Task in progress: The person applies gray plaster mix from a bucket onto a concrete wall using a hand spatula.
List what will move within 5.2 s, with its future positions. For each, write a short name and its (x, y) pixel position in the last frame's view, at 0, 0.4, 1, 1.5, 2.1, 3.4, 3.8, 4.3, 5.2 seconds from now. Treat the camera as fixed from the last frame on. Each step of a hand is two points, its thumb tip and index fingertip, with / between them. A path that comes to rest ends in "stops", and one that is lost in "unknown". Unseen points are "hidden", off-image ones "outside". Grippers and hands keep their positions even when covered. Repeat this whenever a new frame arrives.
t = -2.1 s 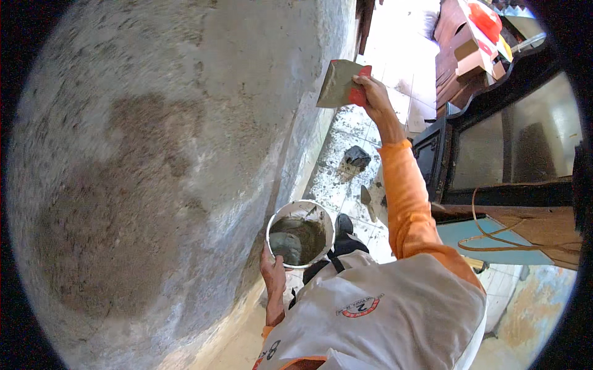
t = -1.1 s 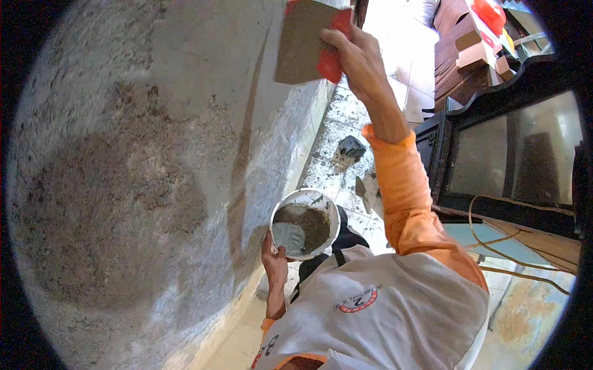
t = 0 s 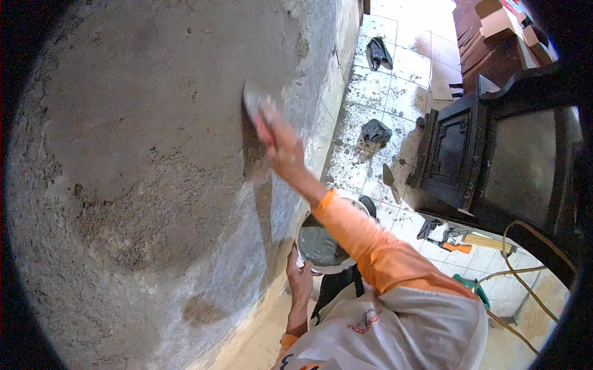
plastering spatula with red handle: (257, 113) (309, 33) (265, 122) (230, 89) (208, 101) (297, 41) (262, 116) (295, 51) (245, 185)
left hand: (309, 263)/(296, 243) (305, 265)/(292, 245) (303, 265)/(293, 246) (306, 263)/(294, 245) (303, 265)/(290, 249) (313, 267)/(300, 252) (315, 269)/(303, 254) (313, 269)/(300, 252) (313, 263)/(300, 247)
right hand: (271, 136)/(265, 106) (313, 50)/(312, 39) (287, 135)/(281, 110) (249, 117)/(242, 87) (229, 128)/(220, 96) (306, 76)/(301, 56) (284, 142)/(273, 120) (303, 75)/(298, 59) (271, 192)/(259, 167)

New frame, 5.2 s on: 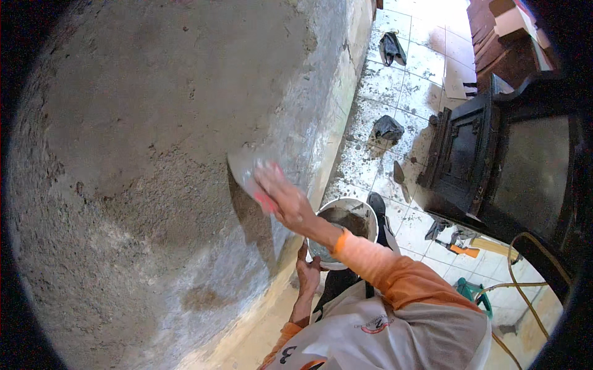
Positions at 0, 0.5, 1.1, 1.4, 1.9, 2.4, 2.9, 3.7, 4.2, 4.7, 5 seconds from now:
plastering spatula with red handle: (250, 178) (320, 52) (321, 59) (270, 131) (320, 258) (322, 248) (345, 259) (329, 134) (279, 123) (303, 159) (307, 106)
white plaster bucket: (342, 229) (340, 238) (336, 238) (327, 242) (331, 263) (343, 284) (344, 261) (331, 214) (319, 247) (318, 250) (324, 248)
left hand: (318, 258)/(306, 241) (317, 263)/(306, 246) (314, 263)/(303, 246) (312, 263)/(300, 246) (304, 278)/(299, 261) (311, 290)/(310, 272) (314, 272)/(308, 252) (305, 242)/(294, 222) (294, 263)/(285, 247) (294, 271)/(285, 254) (301, 271)/(291, 253)
right hand: (277, 185)/(265, 160) (321, 73)/(320, 63) (325, 82)/(323, 69) (284, 159)/(280, 136) (330, 264)/(327, 255) (319, 258)/(318, 253) (346, 254)/(340, 245) (345, 129)/(341, 122) (282, 120)/(281, 119) (309, 168)/(310, 157) (313, 104)/(313, 101)

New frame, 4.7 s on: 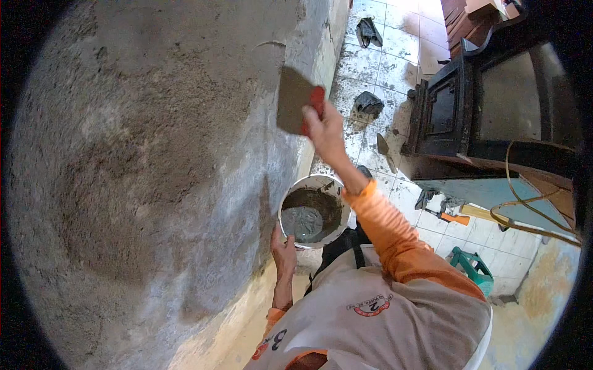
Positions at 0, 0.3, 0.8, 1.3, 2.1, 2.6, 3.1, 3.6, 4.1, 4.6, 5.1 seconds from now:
plastering spatula with red handle: (299, 102) (298, 62) (268, 61) (323, 71) (304, 94) (287, 42) (252, 114) (315, 17) (271, 43) (314, 51) (260, 139)
white plaster bucket: (314, 211) (320, 209) (325, 212) (321, 216) (327, 214) (327, 214) (318, 234) (318, 231) (327, 218) (322, 223) (321, 222)
left hand: (292, 236)/(281, 219) (299, 235)/(286, 218) (302, 237)/(288, 220) (301, 243)/(290, 224) (302, 240)/(291, 222) (306, 241)/(294, 224) (301, 255)/(291, 239) (300, 256)/(288, 240) (304, 244)/(292, 229) stops
right hand: (306, 109)/(306, 101) (305, 59)/(303, 59) (274, 54)/(268, 54) (332, 67)/(329, 63) (310, 108)/(311, 93) (290, 63)/(291, 59) (267, 143)/(260, 121) (316, 20)/(318, 16) (277, 69)/(275, 52) (314, 63)/(313, 56) (277, 154)/(273, 135)

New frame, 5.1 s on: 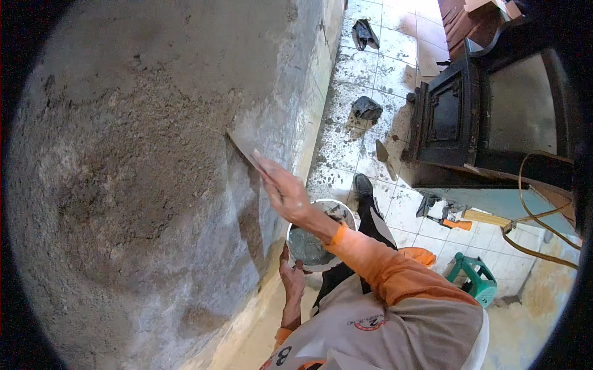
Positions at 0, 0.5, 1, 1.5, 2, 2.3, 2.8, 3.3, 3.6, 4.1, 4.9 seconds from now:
plastering spatula with red handle: (248, 155) (238, 56) (306, 241) (320, 226) (338, 229) (347, 241) (340, 231) (316, 203) (273, 116) (232, 109) (110, 130)
white plaster bucket: (319, 238) (319, 233) (321, 242) (333, 250) (370, 247) (357, 250) (335, 232) (315, 229) (308, 237) (302, 252) (300, 256)
left hand: (300, 261)/(287, 245) (299, 258)/(286, 242) (292, 262)/(283, 242) (295, 265)/(289, 243) (330, 252)/(330, 230) (326, 253)/(322, 232) (303, 251)/(291, 230) (288, 254)/(274, 234) (281, 263)/(267, 245) (280, 269)/(269, 254) (280, 265)/(268, 252)
right hand: (268, 172)/(263, 150) (250, 90)/(247, 71) (318, 244)/(310, 234) (306, 240)/(308, 231) (323, 227)/(316, 222) (335, 237)/(333, 225) (344, 225)/(342, 218) (326, 194)/(320, 182) (274, 108)/(273, 100) (225, 97)/(226, 85) (76, 113)/(83, 102)

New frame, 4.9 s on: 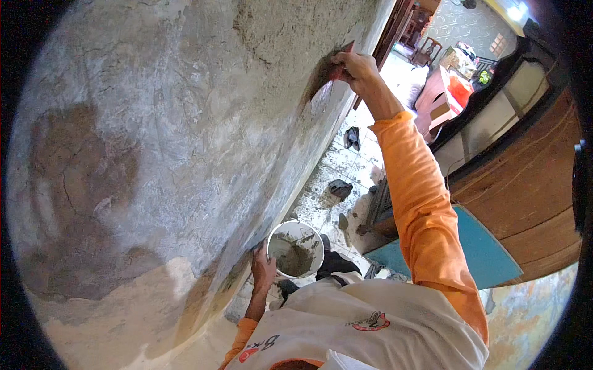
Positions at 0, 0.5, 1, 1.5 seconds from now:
plastering spatula with red handle: (329, 72) (357, 33) (343, 126) (347, 93)
left hand: (271, 256)/(266, 240) (270, 259)/(265, 244) (266, 270)/(257, 256) (267, 269)/(257, 255)
right hand: (335, 55)/(336, 57) (371, 13)/(367, 14) (353, 120)/(352, 118) (353, 83)/(351, 83)

